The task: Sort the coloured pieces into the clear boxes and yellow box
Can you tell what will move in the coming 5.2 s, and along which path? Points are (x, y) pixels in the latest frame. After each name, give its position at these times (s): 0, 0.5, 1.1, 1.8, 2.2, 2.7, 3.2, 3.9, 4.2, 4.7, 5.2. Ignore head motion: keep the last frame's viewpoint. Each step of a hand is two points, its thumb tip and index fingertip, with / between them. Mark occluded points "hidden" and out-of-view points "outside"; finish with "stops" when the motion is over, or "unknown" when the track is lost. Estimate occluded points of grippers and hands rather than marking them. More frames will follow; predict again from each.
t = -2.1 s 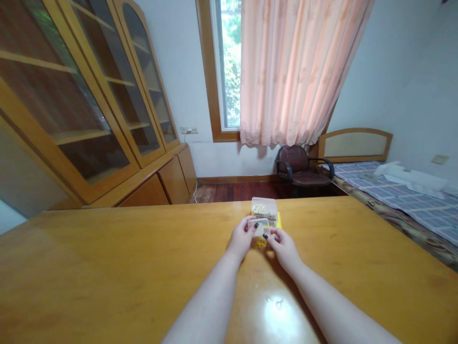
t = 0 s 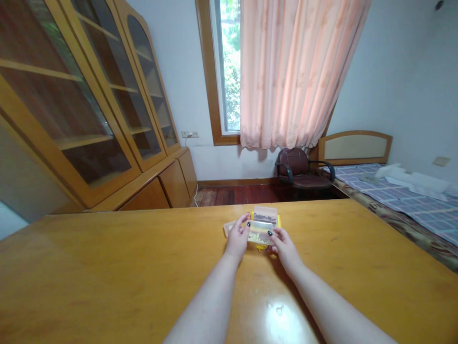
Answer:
clear hinged plastic box: (260, 232) (262, 230) (261, 237) (264, 241) (261, 243) (265, 235) (261, 233) (264, 229) stops
bunch of cream pieces: (257, 237) (260, 237) hidden hidden (260, 250) (261, 245) (256, 246) (258, 247) stops
left hand: (248, 225)/(249, 216) (264, 243)/(265, 224) (266, 242)/(269, 232) (265, 238)/(269, 240) (255, 231)/(260, 234) (252, 229)/(255, 219) (253, 233)/(260, 222) (255, 231)/(257, 220) (258, 234)/(258, 219) (254, 241)/(256, 220) (262, 240)/(257, 218)
right hand: (271, 233)/(271, 230) (271, 237)/(269, 225) (270, 235)/(268, 231) (270, 233)/(271, 237) (269, 236)/(268, 235) (268, 237)/(274, 224) (264, 246)/(267, 223) (271, 237)/(270, 226) (275, 231)/(273, 224) (274, 237)/(273, 225) (274, 232)/(274, 222)

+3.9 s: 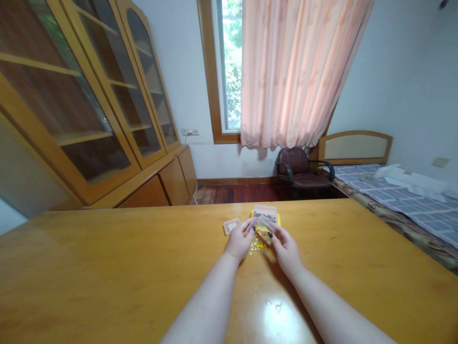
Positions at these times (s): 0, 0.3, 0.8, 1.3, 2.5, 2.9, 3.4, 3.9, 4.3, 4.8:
clear hinged plastic box: (263, 227) (266, 225) (264, 226) (263, 226) (261, 234) (205, 223) (203, 228) stops
clear hinged plastic box: (266, 212) (266, 212) (266, 212) (266, 212) (266, 212) (266, 212) (266, 212) (266, 212) (264, 218) (262, 224)
bunch of dark brown pieces: (265, 216) (265, 216) (265, 216) (265, 216) (265, 216) (265, 216) (265, 216) (265, 216) (264, 222) (262, 228)
left hand: (254, 229)/(256, 218) (258, 232)/(258, 217) (254, 239)/(256, 218) (261, 238)/(257, 216) (262, 242)/(261, 217) (211, 226)/(200, 217) (242, 230)/(240, 219) (258, 235)/(253, 213) (250, 227)/(249, 215) (250, 225)/(247, 218)
right hand: (271, 235)/(269, 224) (275, 230)/(273, 223) (274, 235)/(273, 223) (273, 230)/(274, 221) (269, 234)/(268, 226) (273, 231)/(272, 226) (282, 229)/(283, 221) (271, 232)/(279, 216) (277, 229)/(279, 220) (275, 231)/(274, 222)

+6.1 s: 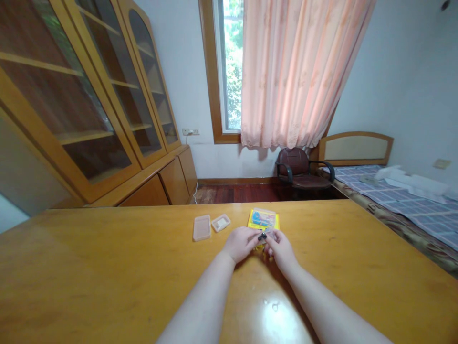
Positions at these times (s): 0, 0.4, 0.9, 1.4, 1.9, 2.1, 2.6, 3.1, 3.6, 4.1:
clear hinged plastic box: (260, 238) (260, 239) (256, 243) (261, 237) (261, 233) (261, 229) (261, 226) (260, 225) (259, 232) (259, 237)
bunch of dark brown pieces: hidden hidden (253, 251) (256, 245) (257, 239) (257, 237) (258, 238) (258, 244) stops
left hand: (261, 239)/(265, 235) (259, 237)/(263, 238) (250, 228)/(253, 236) (248, 229)/(251, 218) (248, 231)/(255, 225) (247, 229)/(253, 222) (245, 235)/(254, 221) (245, 234)/(253, 221) (255, 235)/(256, 219) (260, 247)/(260, 221)
right hand: (264, 234)/(267, 235) (264, 234)/(267, 236) (262, 237)/(263, 237) (261, 242)/(267, 226) (261, 245)/(264, 224) (262, 243)/(261, 227) (266, 240)/(262, 228) (268, 239)/(265, 226) (268, 233)/(267, 225) (265, 235)/(265, 226)

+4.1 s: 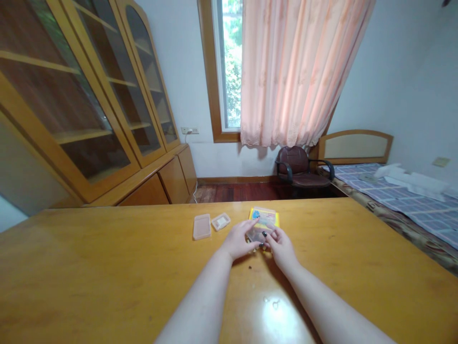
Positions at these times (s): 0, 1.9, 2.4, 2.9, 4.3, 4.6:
clear hinged plastic box: (258, 235) (199, 220) stops
clear hinged plastic box: (263, 216) (263, 216) (262, 216) (260, 217) (256, 232) (258, 229)
bunch of blue pieces: (256, 216) (255, 215) (255, 215) (253, 215) (253, 237) (255, 233)
left hand: (259, 245)/(260, 219) (254, 233)/(252, 217) (251, 232)/(252, 217) (250, 229)/(251, 213) (252, 229)/(257, 228) (251, 231)/(256, 220)
right hand: (265, 233)/(265, 224) (266, 232)/(269, 221) (269, 228)/(277, 212) (263, 226)/(265, 214) (260, 230)/(262, 220) (260, 233)/(266, 217)

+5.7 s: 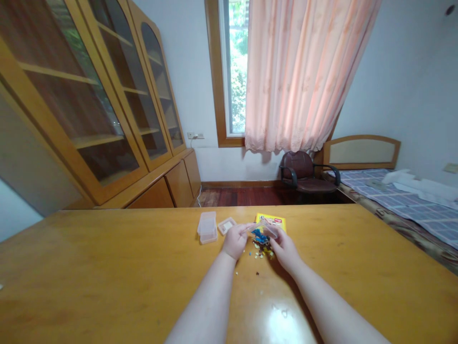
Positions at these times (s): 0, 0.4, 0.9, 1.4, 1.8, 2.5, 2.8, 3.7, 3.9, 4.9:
clear hinged plastic box: (263, 227) (262, 229) (262, 234) (263, 223) (262, 233) (262, 226) (259, 227) (173, 230) (173, 230) (170, 236)
bunch of blue pieces: (259, 235) (261, 242) (264, 246) stops
left hand: (246, 234)/(255, 226) (244, 233)/(252, 230) (246, 232)/(252, 233) (243, 230)/(249, 225) (246, 223)/(249, 216) (260, 238)/(259, 218) (262, 238)/(262, 220) (179, 230)/(172, 228) (179, 228)/(168, 226) (259, 232)/(255, 219)
right hand: (270, 239)/(265, 228) (272, 238)/(267, 225) (275, 240)/(268, 230) (273, 235)/(271, 226) (277, 228)/(276, 223) (269, 241)/(266, 225) (267, 241)/(262, 225) (277, 234)/(280, 224) (280, 233)/(283, 223) unknown

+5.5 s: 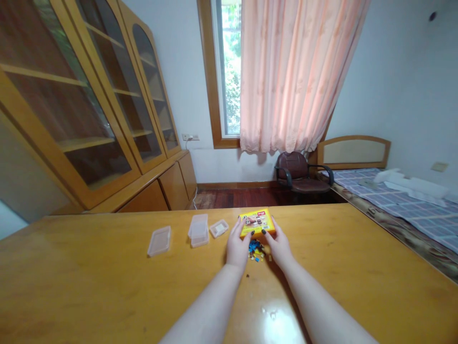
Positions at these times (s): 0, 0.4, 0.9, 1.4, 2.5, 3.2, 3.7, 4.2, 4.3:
bunch of green pieces: hidden hidden hidden hidden hidden (250, 232) (250, 229) (255, 241) (255, 243)
left hand: (248, 232)/(245, 218) (250, 237)/(249, 223) (253, 244)/(252, 226) (248, 231)/(241, 220) (253, 236)/(246, 221) (241, 239)/(244, 222) (237, 237)/(239, 222) stops

